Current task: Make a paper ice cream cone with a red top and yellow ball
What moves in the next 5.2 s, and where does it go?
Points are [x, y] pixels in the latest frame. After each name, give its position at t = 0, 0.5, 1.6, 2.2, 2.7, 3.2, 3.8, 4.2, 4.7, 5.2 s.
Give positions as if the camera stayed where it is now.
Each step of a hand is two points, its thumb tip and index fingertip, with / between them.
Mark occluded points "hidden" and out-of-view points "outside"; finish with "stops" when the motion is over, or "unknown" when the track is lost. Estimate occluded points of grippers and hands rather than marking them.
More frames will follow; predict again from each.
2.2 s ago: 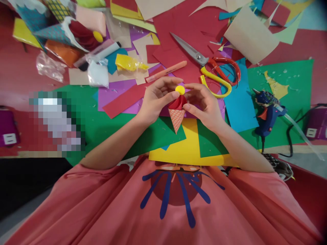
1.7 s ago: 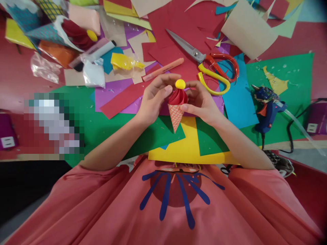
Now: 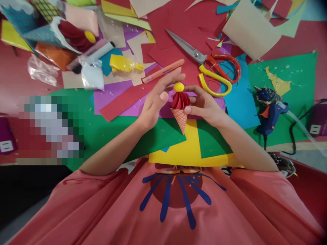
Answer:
pink paper ice cream cone with red top and yellow ball: [180, 109] [181, 108] [185, 93] [185, 88] [185, 87] [185, 80] [190, 77] stops
clear plastic bag of white clay: [92, 76] [92, 76] [92, 76] [92, 76] [92, 73] [140, 85] [178, 99] [175, 100] [176, 99] [177, 103]
left hand: [166, 94]/[181, 80] [164, 93]/[182, 75] [184, 105]/[177, 82] [174, 90]/[172, 76] [103, 72]/[80, 57] [146, 94]/[144, 69] [183, 110]/[183, 87] [180, 111]/[177, 91] [182, 112]/[179, 90] [181, 108]/[183, 96]
right hand: [182, 110]/[179, 92] [183, 109]/[179, 92] [185, 94]/[183, 88] [184, 98]/[191, 83] [179, 107]/[179, 107] [183, 101]/[178, 96] [189, 96]/[193, 98] [181, 105]/[184, 99] [184, 106]/[181, 94] [185, 103]/[191, 110]

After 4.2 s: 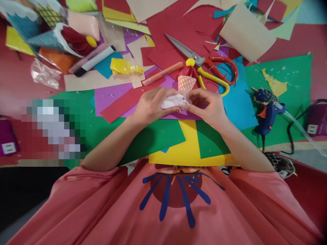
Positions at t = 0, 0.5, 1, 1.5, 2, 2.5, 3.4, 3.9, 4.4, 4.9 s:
clear plastic bag of white clay: [174, 102] [175, 101] [176, 104] [174, 104] [176, 101] [175, 102] [181, 103] [179, 104] [174, 102] [172, 103]
left hand: [180, 112]/[176, 93] [181, 113]/[178, 92] [180, 109]/[182, 98] [181, 107]/[182, 101] [180, 111]/[182, 95] [176, 107]/[185, 97] [185, 116]/[186, 93] [183, 112]/[181, 100] [182, 105]/[180, 101] [181, 104]/[182, 101]
right hand: [180, 107]/[183, 100] [183, 107]/[180, 96] [183, 105]/[190, 111] [180, 111]/[182, 102] [190, 93]/[190, 105] [188, 98]/[189, 105] [188, 96]/[191, 101] [187, 101]/[189, 105] [180, 112]/[184, 101] [182, 108]/[184, 103]

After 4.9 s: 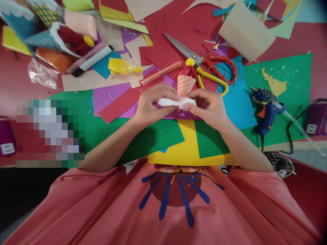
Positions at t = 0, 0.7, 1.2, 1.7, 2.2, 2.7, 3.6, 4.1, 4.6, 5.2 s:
clear plastic bag of white clay: [171, 103] [170, 95] [106, 67] [102, 85] stops
piece of white clay: [188, 103] [222, 72] [212, 86] [203, 97] [190, 104] [177, 103] [186, 102] [185, 98] [186, 99] [182, 102]
left hand: [179, 104]/[180, 101] [175, 102]/[174, 91] [122, 78]/[103, 50] [112, 41]/[110, 31] [196, 122]/[194, 96] [191, 108]/[177, 109] [180, 112]/[182, 104] [184, 108]/[185, 94] [184, 112]/[185, 83] [186, 105]/[182, 104]
right hand: [180, 109]/[182, 103] [240, 57]/[235, 57] [196, 90]/[206, 80] [198, 79]/[189, 89] [184, 103]/[178, 82] [178, 119]/[174, 93] [182, 110]/[179, 96] [197, 101]/[191, 84] [186, 103]/[185, 98] [183, 109]/[177, 99]

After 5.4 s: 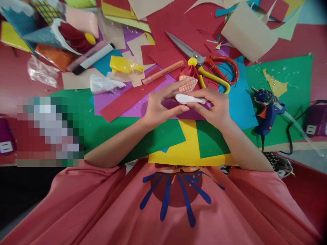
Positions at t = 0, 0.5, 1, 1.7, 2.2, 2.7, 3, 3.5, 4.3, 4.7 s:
left hand: [188, 110]/[189, 88] [186, 103]/[186, 100] [187, 105]/[189, 95] [187, 103]/[188, 98] [186, 103]/[189, 95] [186, 106]/[188, 93] [186, 105]/[189, 97] [186, 101]/[187, 96] [184, 100]/[185, 95] [187, 106]/[187, 94]
right hand: [187, 105]/[183, 98] [186, 108]/[183, 92] [192, 101]/[185, 94] [187, 105]/[186, 95] [188, 105]/[187, 91] [188, 104]/[187, 95] [189, 102]/[187, 97] [185, 105]/[187, 91] [184, 106]/[185, 86] [189, 102]/[184, 98]

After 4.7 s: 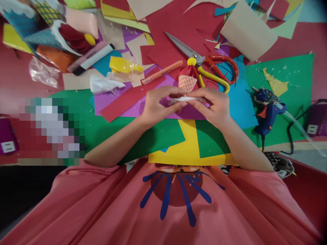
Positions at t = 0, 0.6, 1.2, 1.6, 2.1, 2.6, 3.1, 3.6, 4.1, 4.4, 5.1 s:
left hand: [187, 106]/[186, 93] [187, 106]/[186, 88] [184, 99]/[184, 97] [188, 104]/[189, 95] [184, 97]/[185, 99] [187, 107]/[191, 96] [186, 104]/[190, 94] [185, 101]/[189, 95] stops
right hand: [188, 102]/[183, 98] [187, 102]/[183, 95] [184, 106]/[183, 89] [189, 101]/[183, 100] [188, 102]/[185, 92] [188, 105]/[186, 98] [190, 104]/[183, 98] [190, 103]/[184, 95] [192, 98]/[187, 91] [192, 99]/[187, 91] [193, 106]/[182, 101]

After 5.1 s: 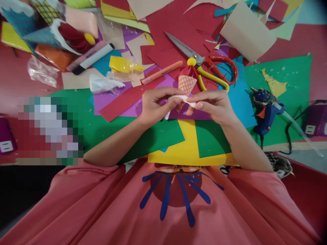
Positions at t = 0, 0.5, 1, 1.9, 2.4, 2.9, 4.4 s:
piece of white clay: [180, 98] [183, 99] [182, 100] [184, 97] [183, 101] [186, 101] [193, 100]
left hand: [182, 100]/[186, 96] [184, 104]/[184, 98] [184, 102]/[186, 99] [183, 101]/[185, 96] [184, 105]/[187, 98] stops
right hand: [193, 106]/[181, 101] [195, 104]/[183, 90] [188, 103]/[183, 98] [186, 111]/[186, 79] [188, 105]/[184, 100] [186, 104]/[183, 99] [188, 103]/[187, 100]

